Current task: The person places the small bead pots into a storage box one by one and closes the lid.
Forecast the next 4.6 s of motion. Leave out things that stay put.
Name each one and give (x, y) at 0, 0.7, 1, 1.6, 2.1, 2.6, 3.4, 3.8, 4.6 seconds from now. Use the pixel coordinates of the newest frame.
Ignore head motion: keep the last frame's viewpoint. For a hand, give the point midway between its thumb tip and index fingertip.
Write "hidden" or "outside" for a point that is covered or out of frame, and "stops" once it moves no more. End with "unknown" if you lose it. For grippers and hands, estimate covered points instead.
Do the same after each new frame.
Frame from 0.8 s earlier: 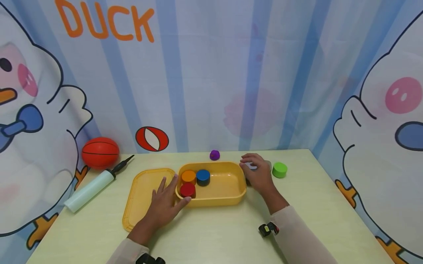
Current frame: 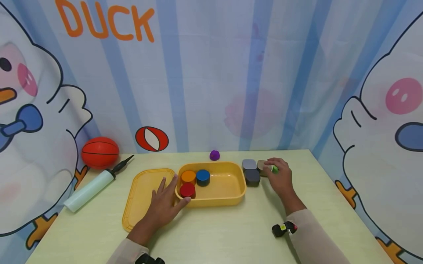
round green bead pot: (276, 169) (280, 170) (280, 169) (279, 170) (279, 169) (278, 170) (279, 167) (278, 161) (255, 157)
right hand: (260, 162) (271, 165) (271, 165) (271, 166) (271, 165) (273, 166) (274, 163) (273, 159) (252, 157)

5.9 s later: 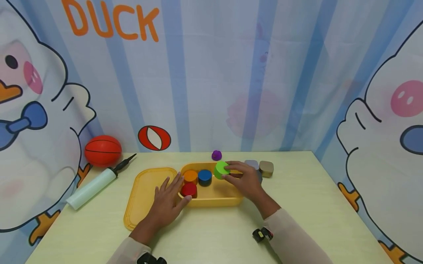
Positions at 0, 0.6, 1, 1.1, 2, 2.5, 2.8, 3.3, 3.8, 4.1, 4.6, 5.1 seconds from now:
round green bead pot: (222, 170) (212, 183) (209, 187) (208, 187) (205, 190) stops
right hand: (222, 169) (213, 181) (210, 184) (209, 185) (208, 186) (211, 181) (219, 174) (233, 168) (249, 165) (255, 164) (261, 163) (263, 164)

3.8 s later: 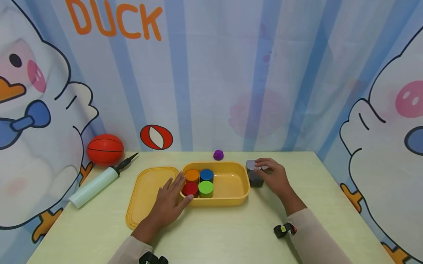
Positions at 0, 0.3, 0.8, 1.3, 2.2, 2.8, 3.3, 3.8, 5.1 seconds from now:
square beige bead pot: (268, 169) (268, 169) (268, 169) (268, 168) (268, 168) (269, 169) (270, 168) (271, 164) (250, 161)
right hand: (250, 165) (257, 164) (262, 163) (265, 164) (266, 166) (267, 166) (268, 165) (268, 161) (250, 162)

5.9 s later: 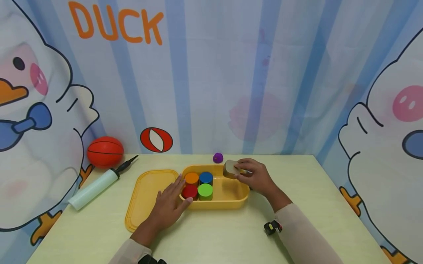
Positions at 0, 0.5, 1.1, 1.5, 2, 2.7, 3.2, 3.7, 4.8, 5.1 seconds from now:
square beige bead pot: (231, 169) (226, 171) (223, 175) (221, 177) stops
right hand: (232, 168) (227, 169) (225, 172) (223, 173) (222, 174) (221, 175) (221, 173) (233, 164) (252, 170) (254, 172)

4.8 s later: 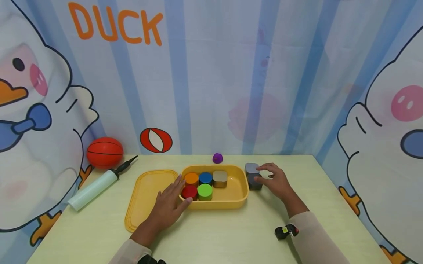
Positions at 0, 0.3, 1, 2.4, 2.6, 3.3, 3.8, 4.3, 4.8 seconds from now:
square dark gray bead pot: (254, 181) (254, 181) (254, 181) (254, 181) (255, 181) (256, 181) (258, 179) (260, 173) (252, 170)

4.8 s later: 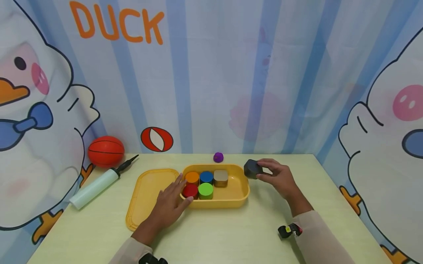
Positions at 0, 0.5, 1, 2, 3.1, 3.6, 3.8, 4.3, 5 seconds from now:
square dark gray bead pot: (252, 169) (240, 174) (230, 180) (224, 186) (221, 190) stops
right hand: (253, 167) (240, 171) (232, 176) (226, 183) (224, 186) (227, 179) (232, 173) (245, 167) (252, 165)

